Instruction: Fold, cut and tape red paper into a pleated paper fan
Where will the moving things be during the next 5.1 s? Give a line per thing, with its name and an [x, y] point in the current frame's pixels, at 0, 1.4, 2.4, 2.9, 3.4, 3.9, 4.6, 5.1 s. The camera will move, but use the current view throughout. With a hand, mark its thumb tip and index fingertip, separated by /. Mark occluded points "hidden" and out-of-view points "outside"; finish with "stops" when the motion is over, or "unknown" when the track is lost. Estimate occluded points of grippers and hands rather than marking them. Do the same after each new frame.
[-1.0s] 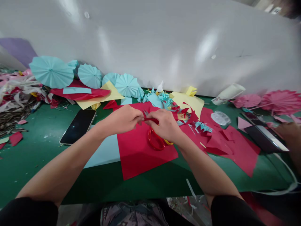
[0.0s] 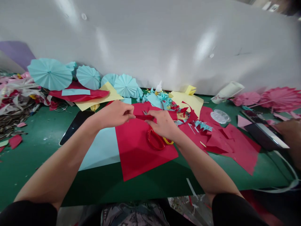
scissors with red and yellow handles: [156, 136] [155, 129] [177, 122] [181, 120] [186, 123] [186, 123] [186, 123] [180, 120]
small pleated red paper piece: [144, 117] [137, 129] [138, 128] [139, 129] [140, 129] [143, 137] [140, 136] [141, 132]
left hand: [134, 115]/[128, 119] [128, 132]/[133, 131] [133, 136]/[138, 129] [133, 137]/[139, 134] [135, 136]/[139, 129] [141, 139]/[139, 134] [137, 134]/[138, 137] [139, 134]/[138, 136]
right hand: [147, 120]/[146, 121] [155, 135]/[157, 128] [176, 123]/[179, 125] [182, 122]/[181, 120] [161, 128]/[159, 125] [146, 140]/[145, 135] [172, 122]/[169, 121] [180, 123]/[182, 118]

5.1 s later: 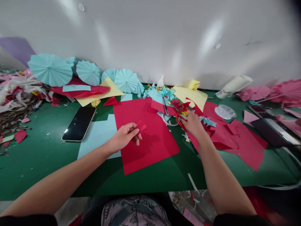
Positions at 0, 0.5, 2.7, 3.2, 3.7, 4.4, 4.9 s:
scissors with red and yellow handles: [182, 115] [178, 116] hidden hidden hidden [158, 124] [157, 125]
small pleated red paper piece: [141, 127] [138, 119] hidden [123, 115] stops
left hand: [140, 129]/[138, 131] [134, 120]/[129, 128] [172, 90]/[169, 90] [158, 120]/[162, 121] [166, 105]/[170, 98] [112, 104]/[114, 99] [126, 116]/[126, 115]
right hand: [182, 119]/[185, 114] [172, 119]/[175, 119] unknown

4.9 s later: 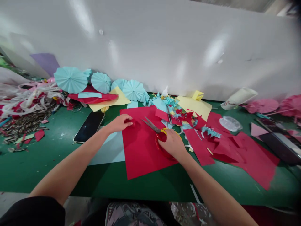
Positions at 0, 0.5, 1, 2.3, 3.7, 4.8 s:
scissors with red and yellow handles: [160, 132] [160, 132] [163, 130] [167, 131] [171, 130] [172, 130]
small pleated red paper piece: [131, 122] [133, 123] [142, 132] [154, 141] [154, 140] [154, 138]
left hand: [132, 123]/[131, 121] [133, 124]/[132, 124] [141, 129]/[137, 129] [149, 142]/[151, 142] [148, 138]/[151, 134] [149, 134]/[146, 136]

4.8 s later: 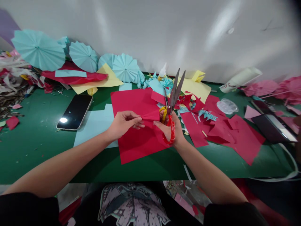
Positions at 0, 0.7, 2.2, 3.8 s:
scissors with red and yellow handles: [170, 113] [163, 116] [163, 118] [162, 122]
small pleated red paper piece: [149, 122] [147, 121] [151, 100] [150, 95]
small pleated red paper piece: [151, 115] [137, 100] stops
left hand: [143, 118]/[140, 120] [146, 123]/[144, 119] [153, 101]/[151, 104] [155, 99]/[149, 106]
right hand: [153, 121]/[163, 115] [149, 126]/[157, 117] [163, 124]/[153, 121] [161, 126]/[153, 126]

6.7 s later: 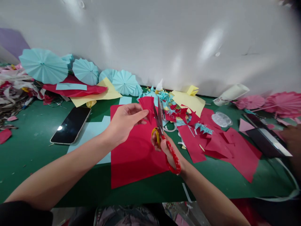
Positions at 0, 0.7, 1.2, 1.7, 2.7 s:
scissors with red and yellow handles: [162, 134] [171, 130] [165, 134] [159, 138] [158, 138]
small pleated red paper piece: [147, 107] [148, 127] [133, 97] [142, 110] [144, 110]
left hand: [149, 110]/[145, 113] [153, 134]/[152, 126] [137, 97]/[136, 102] [148, 110]/[146, 113] [148, 110]/[146, 116]
right hand: [160, 139]/[154, 140] [155, 136]/[159, 134] unknown

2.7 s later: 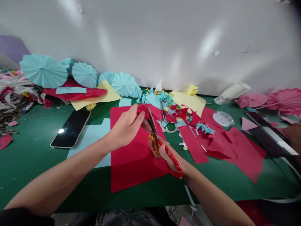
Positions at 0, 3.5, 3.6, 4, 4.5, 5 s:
scissors with red and yellow handles: [158, 139] [159, 140] [160, 139] [157, 135] [155, 131] [160, 125]
small pleated red paper piece: [143, 112] [138, 106] [138, 106] [137, 105] [141, 110] [128, 123]
left hand: [147, 112]/[145, 118] [138, 102]/[138, 111] [137, 101]/[136, 111] [137, 101]/[136, 112] [143, 107]/[142, 116] [130, 122]/[128, 124]
right hand: [155, 143]/[153, 148] [161, 147]/[152, 145] [162, 147]/[153, 144] unknown

